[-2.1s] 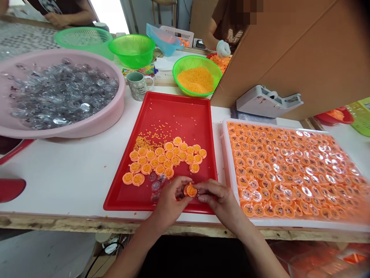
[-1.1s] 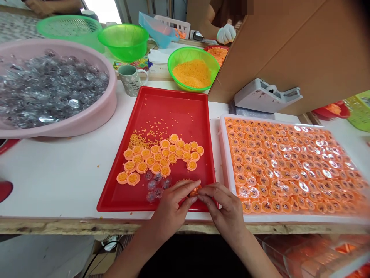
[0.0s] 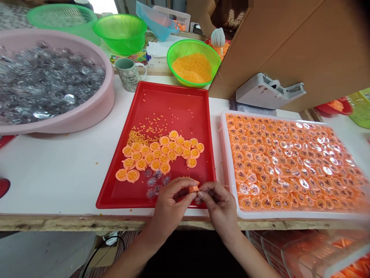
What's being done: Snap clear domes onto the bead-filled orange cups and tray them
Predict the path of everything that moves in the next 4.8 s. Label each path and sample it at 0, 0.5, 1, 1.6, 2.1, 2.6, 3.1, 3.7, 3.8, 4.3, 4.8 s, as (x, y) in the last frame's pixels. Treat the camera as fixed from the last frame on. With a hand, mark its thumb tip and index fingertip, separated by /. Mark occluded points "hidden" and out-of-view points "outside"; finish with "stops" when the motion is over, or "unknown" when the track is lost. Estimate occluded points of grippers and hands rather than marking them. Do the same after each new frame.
bead-filled orange cup: (193, 188) (194, 187) (198, 179) (316, 194) (299, 197) hidden hidden hidden hidden hidden hidden
bead-filled orange cup: (191, 162) (191, 162) (191, 162) (191, 162) (191, 162) (191, 162) (180, 170) (171, 176) (168, 172) (165, 173) (174, 178)
clear plastic dome: (194, 192) (194, 191) (197, 184) (316, 192) (299, 196) hidden hidden hidden hidden hidden hidden
left hand: (195, 191)/(199, 187) (194, 189)/(198, 184) (194, 183)/(189, 173) (227, 192)/(221, 181) unknown
right hand: (199, 191)/(200, 194) (202, 193)/(198, 188) (203, 185)/(203, 181) (320, 195)/(313, 188) (305, 194)/(293, 194) (297, 208)/(291, 198) (208, 194)/(200, 198) (194, 185)/(186, 188) (195, 184)/(186, 183) (186, 188)/(180, 183) (190, 192)/(189, 192)

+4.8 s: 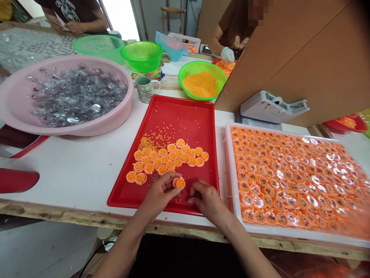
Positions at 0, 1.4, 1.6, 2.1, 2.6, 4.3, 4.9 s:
bead-filled orange cup: (179, 184) (193, 186) (194, 186) (200, 190) (200, 192) hidden hidden
bead-filled orange cup: (171, 172) (171, 172) (171, 172) (171, 172) (171, 172) (171, 175) (179, 180)
left hand: (181, 188)/(182, 177) (196, 192)/(196, 179) (195, 191)/(197, 178) (200, 199)/(205, 181) (200, 197)/(202, 183) (166, 178)/(169, 177) (177, 182)/(179, 181)
right hand: (193, 199)/(192, 199) (204, 187)/(205, 185) (205, 187)/(207, 185) (201, 190)/(204, 190) (204, 193)/(208, 187) unknown

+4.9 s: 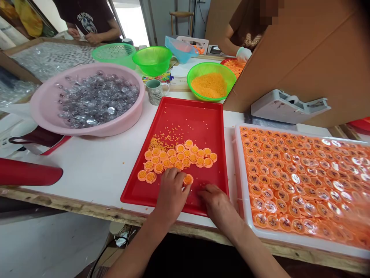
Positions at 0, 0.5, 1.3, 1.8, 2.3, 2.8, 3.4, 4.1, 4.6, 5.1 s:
bead-filled orange cup: (188, 180) (200, 185) (205, 190) (207, 192) (209, 197) (211, 199) (214, 195) (292, 198) (357, 226) hidden
clear plastic dome: hidden (215, 194) (214, 190) (208, 192) (210, 198) (211, 200) (214, 200) (292, 200) (358, 225) hidden
left hand: (185, 181)/(188, 180) (201, 188)/(205, 182) (210, 197)/(211, 186) (209, 201)/(214, 187) (211, 198)/(219, 192) (210, 195)/(218, 189) (213, 199)/(219, 188) (224, 197)/(219, 179) unknown
right hand: (207, 197)/(196, 199) (218, 198)/(212, 193) (214, 191)/(213, 187) (209, 193)/(213, 194) (212, 198)/(215, 198) (213, 199)/(217, 199) (217, 199)/(218, 191) (300, 203)/(296, 194) (367, 225)/(359, 222) (267, 221)/(261, 211)

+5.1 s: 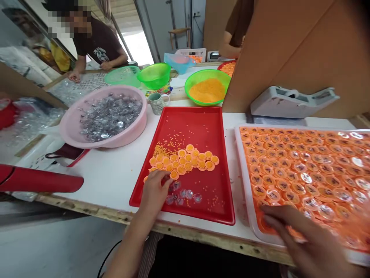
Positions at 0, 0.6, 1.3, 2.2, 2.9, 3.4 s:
bead-filled orange cup: (175, 175) (178, 177) (195, 189) (204, 187) (204, 190) (209, 191)
left hand: (170, 178)/(171, 175) (174, 179)/(177, 178) (200, 190)/(198, 185) (205, 186)/(204, 182) (204, 186)/(203, 184) (211, 194)/(210, 186)
right hand: (268, 223)/(263, 214) (194, 198)/(188, 202) (206, 195)/(207, 185) (206, 187)/(210, 192) (212, 189)/(207, 189) (213, 199)/(212, 187)

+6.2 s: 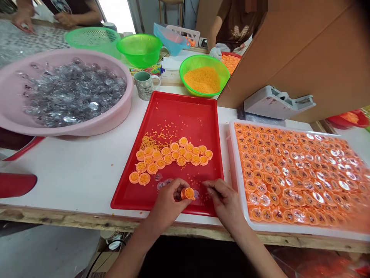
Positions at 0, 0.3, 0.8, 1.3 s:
bead-filled orange cup: (188, 194) (184, 185) (183, 183) (184, 178)
left hand: (189, 198)/(191, 190) (188, 188)/(189, 182) (186, 181)/(187, 177) (184, 175)/(184, 170)
right hand: (208, 188)/(201, 185) (204, 194)/(197, 194) (200, 197)/(193, 198) (199, 190)/(202, 189)

